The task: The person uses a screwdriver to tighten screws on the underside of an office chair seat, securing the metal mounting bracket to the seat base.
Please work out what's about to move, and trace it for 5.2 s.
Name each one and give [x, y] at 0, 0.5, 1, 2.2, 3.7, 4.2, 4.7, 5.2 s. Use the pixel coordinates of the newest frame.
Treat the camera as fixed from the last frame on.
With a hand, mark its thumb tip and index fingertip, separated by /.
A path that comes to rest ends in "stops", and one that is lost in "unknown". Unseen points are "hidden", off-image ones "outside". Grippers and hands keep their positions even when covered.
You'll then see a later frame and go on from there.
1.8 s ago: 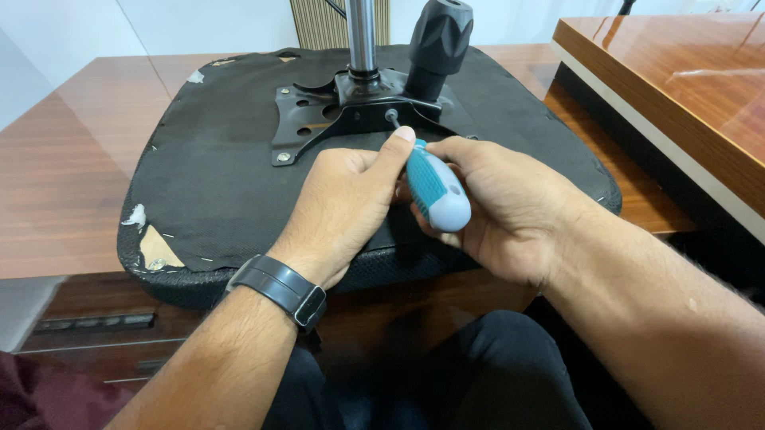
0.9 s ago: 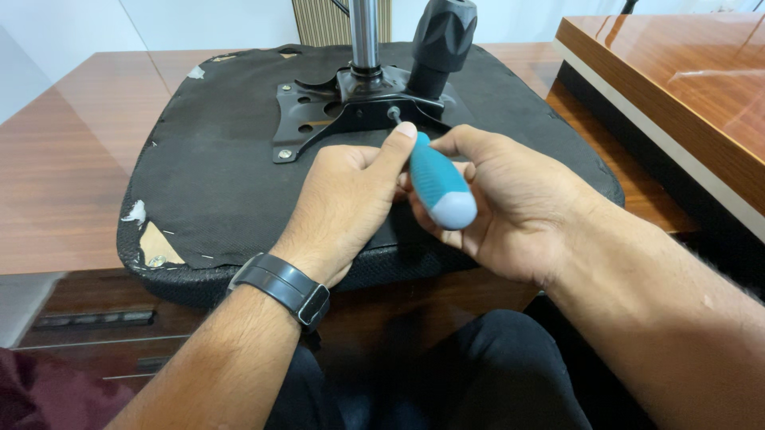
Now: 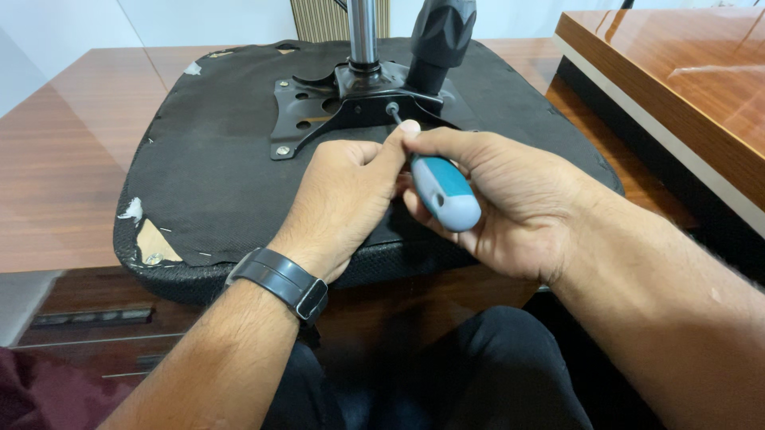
teal and grey screwdriver: [436, 178] [433, 182] [432, 174] [425, 167] [431, 169] [446, 176] [449, 161] [433, 178]
right hand: [413, 127]/[408, 159] [419, 139]/[399, 170] [402, 116]/[394, 154] [412, 119]/[405, 156] [420, 135]/[408, 164] [419, 125]/[411, 156] [427, 117]/[422, 146] [412, 130]/[405, 157]

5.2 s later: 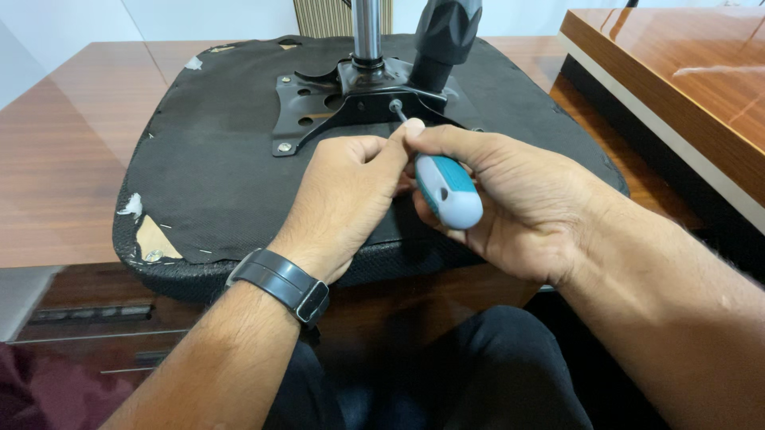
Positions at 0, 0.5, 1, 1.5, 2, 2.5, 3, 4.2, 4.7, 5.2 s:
teal and grey screwdriver: [439, 177] [437, 176] [441, 176] [448, 173] [454, 163] [456, 171] [445, 170] [429, 178] [433, 179] [411, 186]
left hand: [412, 131]/[422, 178] [412, 124]/[411, 189] [415, 128]/[412, 188] [416, 130]/[414, 188] [416, 128]/[418, 183] [420, 130]/[422, 182] [417, 126]/[421, 180] [413, 119]/[421, 182] [412, 122]/[420, 181] [402, 118]/[416, 179]
right hand: [418, 128]/[410, 156] [424, 130]/[418, 162] [436, 142]/[418, 166] [437, 133]/[420, 162] [441, 118]/[435, 146] [434, 127]/[423, 153] [435, 132]/[420, 155] [413, 130]/[408, 157] [415, 127]/[404, 158] [405, 142]/[399, 171]

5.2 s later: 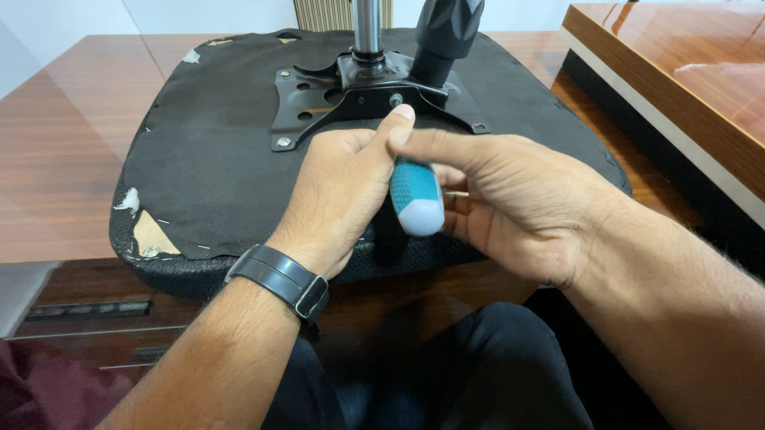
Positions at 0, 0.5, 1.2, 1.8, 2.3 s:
teal and grey screwdriver: [412, 180] [430, 165] [435, 172] [443, 157] [426, 175]
right hand: [406, 136]/[400, 165] [419, 117]/[416, 152] [424, 125]/[418, 158] [447, 117]/[435, 149] [428, 133]/[424, 157]

